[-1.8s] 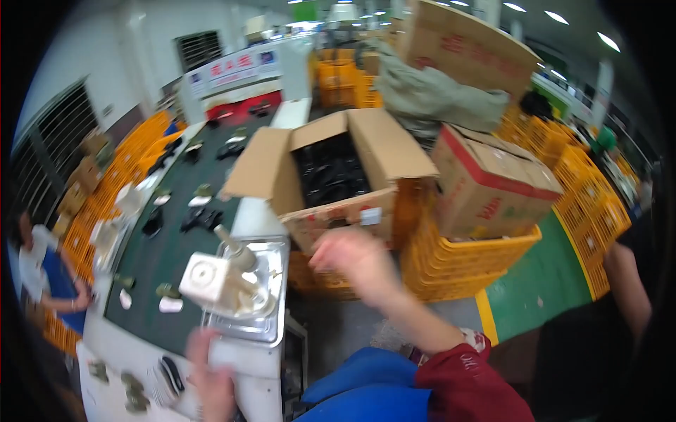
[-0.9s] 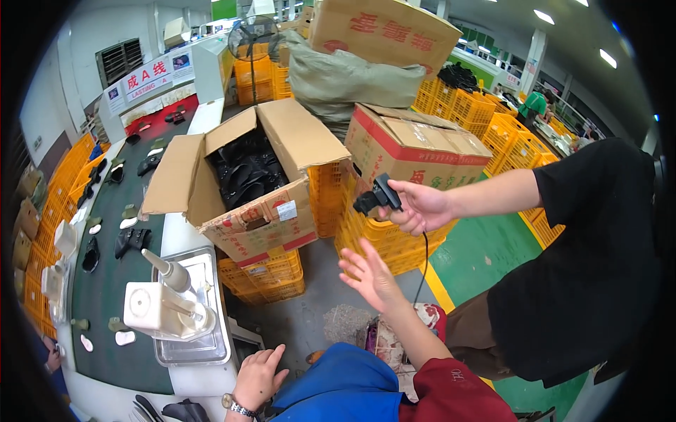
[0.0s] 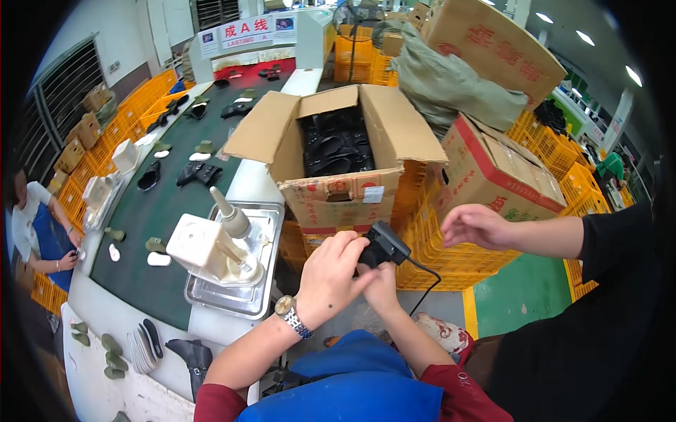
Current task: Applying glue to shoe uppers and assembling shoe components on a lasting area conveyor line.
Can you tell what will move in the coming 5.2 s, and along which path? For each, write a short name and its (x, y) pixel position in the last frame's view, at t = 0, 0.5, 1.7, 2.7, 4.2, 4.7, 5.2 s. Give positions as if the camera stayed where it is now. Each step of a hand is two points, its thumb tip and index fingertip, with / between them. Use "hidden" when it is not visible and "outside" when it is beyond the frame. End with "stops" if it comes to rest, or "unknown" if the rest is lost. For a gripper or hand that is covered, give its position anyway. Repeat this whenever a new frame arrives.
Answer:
black strap-on camera with cable: (384, 245) (323, 258) (284, 279) (251, 272) (302, 262) hidden hidden
left hand: (368, 272)/(364, 244) (320, 274)/(312, 262) (310, 296)/(299, 283) (268, 291)/(261, 281) (292, 285)/(288, 253) (253, 219)/(295, 221) (302, 261)/(299, 271)
right hand: (355, 261)/(349, 256) (322, 274)/(317, 279) (289, 268)/(272, 251) (205, 272)/(183, 231) (189, 206)/(176, 217) (226, 344)/(185, 322) (261, 370)/(243, 354)

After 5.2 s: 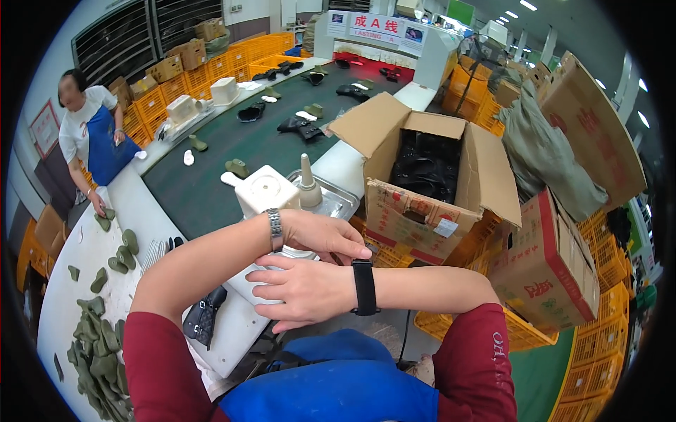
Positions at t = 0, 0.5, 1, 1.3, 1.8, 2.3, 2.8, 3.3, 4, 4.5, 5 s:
black strap-on camera with cable: hidden hidden hidden hidden hidden hidden (148, 411) (167, 342) (171, 323) (180, 334) (198, 337)
left hand: (371, 254)/(360, 262) (369, 223)/(365, 209) (357, 289)/(370, 251) (324, 263)/(301, 217) (280, 276)/(272, 254) (170, 350)/(148, 343) (157, 414)/(141, 411) (168, 346)/(154, 343) (184, 341)/(177, 333) (200, 342)/(187, 327) (219, 353)/(208, 340)
right hand: (279, 333)/(271, 310) (285, 285)/(279, 281) (286, 227)/(280, 241) (295, 225)/(294, 229) (304, 286)/(297, 277) (273, 313)/(260, 308) (229, 346)/(215, 345) (177, 356)/(167, 334) (173, 330)/(172, 323) (186, 336)/(169, 325) (171, 305)/(170, 302)

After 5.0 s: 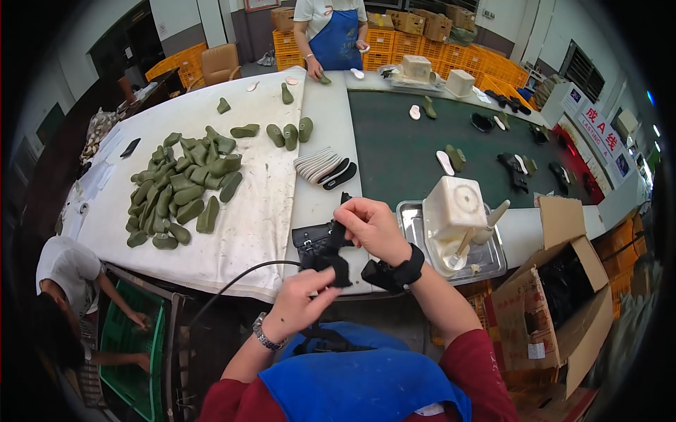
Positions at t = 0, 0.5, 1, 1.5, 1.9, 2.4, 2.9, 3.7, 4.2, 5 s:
black strap-on camera with cable: (331, 264) (319, 256) (327, 230) (340, 210) (335, 202) (337, 206) (340, 210) hidden hidden hidden
left hand: (334, 291)/(337, 274) (322, 259)/(325, 235) (334, 230)/(333, 197) (352, 201)/(342, 160) (355, 183)/(352, 153) (367, 197)/(364, 181) (379, 154)/(382, 144) (329, 193)/(331, 189) (319, 208)/(321, 201) (342, 180)/(347, 176)
right hand: (335, 220)/(334, 216) (317, 270)/(313, 259) (322, 265)/(320, 260) (344, 236)/(346, 229) (337, 220)/(337, 214) (333, 227)/(331, 221) (347, 231)/(340, 195) (296, 231)/(293, 234) (282, 253)/(277, 249) (327, 223)/(326, 211)

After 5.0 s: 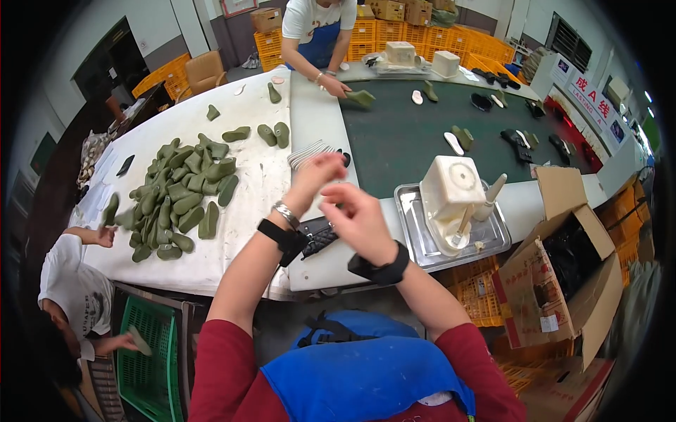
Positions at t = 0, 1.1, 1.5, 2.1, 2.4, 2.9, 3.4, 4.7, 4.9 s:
black boot upper: (318, 235) (318, 235) (318, 235) (318, 235) (318, 235) (318, 235) hidden (335, 215) (334, 216)
left hand: (335, 169)/(339, 165) (397, 307)/(411, 295) (414, 330)/(429, 316) (421, 313)/(427, 313) (411, 305)/(417, 304) (336, 168)/(351, 161) (433, 198)/(434, 159) (325, 246)/(318, 212) (328, 244)/(319, 210)
right hand: (323, 213)/(321, 200) (336, 236)/(323, 249) (315, 280)/(302, 278) (328, 293)/(307, 280) (342, 311)/(317, 298) (418, 240)/(407, 221) (356, 290)/(341, 272) (504, 203)/(506, 195) (500, 212)/(501, 208)

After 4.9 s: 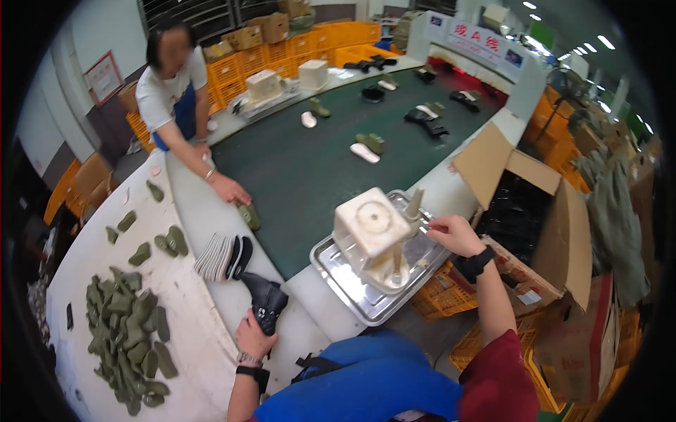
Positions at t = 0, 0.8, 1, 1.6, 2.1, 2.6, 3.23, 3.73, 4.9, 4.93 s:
black boot upper: (266, 304) (295, 290) (294, 285) (308, 264) (316, 286) (354, 303) (345, 310) (367, 287) (342, 260) (341, 260)
wooden glue brush: (396, 261) (395, 265) (396, 261) hidden hidden (444, 239) (434, 251) (417, 234) stops
left hand: (276, 335)/(250, 307) (305, 318)/(294, 282) (281, 300)/(304, 274) (298, 284)/(317, 265) (306, 309)/(327, 280) (330, 326)/(356, 300) (320, 353)/(347, 304) (354, 313)/(366, 269) (335, 284)/(333, 248) (333, 282)/(331, 247)
right hand: (431, 235)/(431, 227) (391, 272)/(399, 267) (394, 265)/(400, 266) (419, 261)/(420, 265) (434, 247)/(436, 257) (433, 244)/(429, 236) (422, 259)/(420, 253) (408, 241)/(406, 239) (403, 243)/(403, 245) (403, 242)/(403, 243)

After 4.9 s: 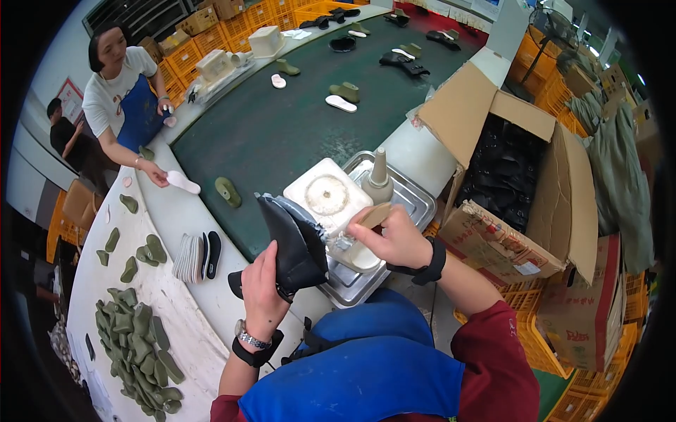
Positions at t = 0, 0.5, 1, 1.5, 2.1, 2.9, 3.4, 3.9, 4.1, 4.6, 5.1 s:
black boot upper: (290, 253) (299, 255) (279, 243) (285, 247) (272, 241) (289, 294) (302, 302) (305, 301) (306, 301) (243, 247) (252, 255)
wooden glue brush: (362, 225) (356, 213) (353, 234) (343, 235) (347, 230) (331, 198) (309, 244) (296, 253) (319, 235) (391, 187) (332, 269)
left hand: (288, 278)/(273, 243) (299, 284)/(282, 248) (277, 268)/(259, 238) (287, 273)/(265, 243) (269, 268)/(258, 236) (262, 333)/(294, 280) (273, 330)/(308, 290) unknown
right hand: (350, 231)/(353, 231) (346, 213)/(346, 211) (342, 241)/(340, 240) (333, 239)/(334, 232) (339, 230)/(337, 233) (322, 210)/(315, 209) (302, 260)/(298, 252) (287, 269)/(286, 263) (314, 250)/(308, 245) (378, 183)/(371, 188) (316, 278)/(315, 275)

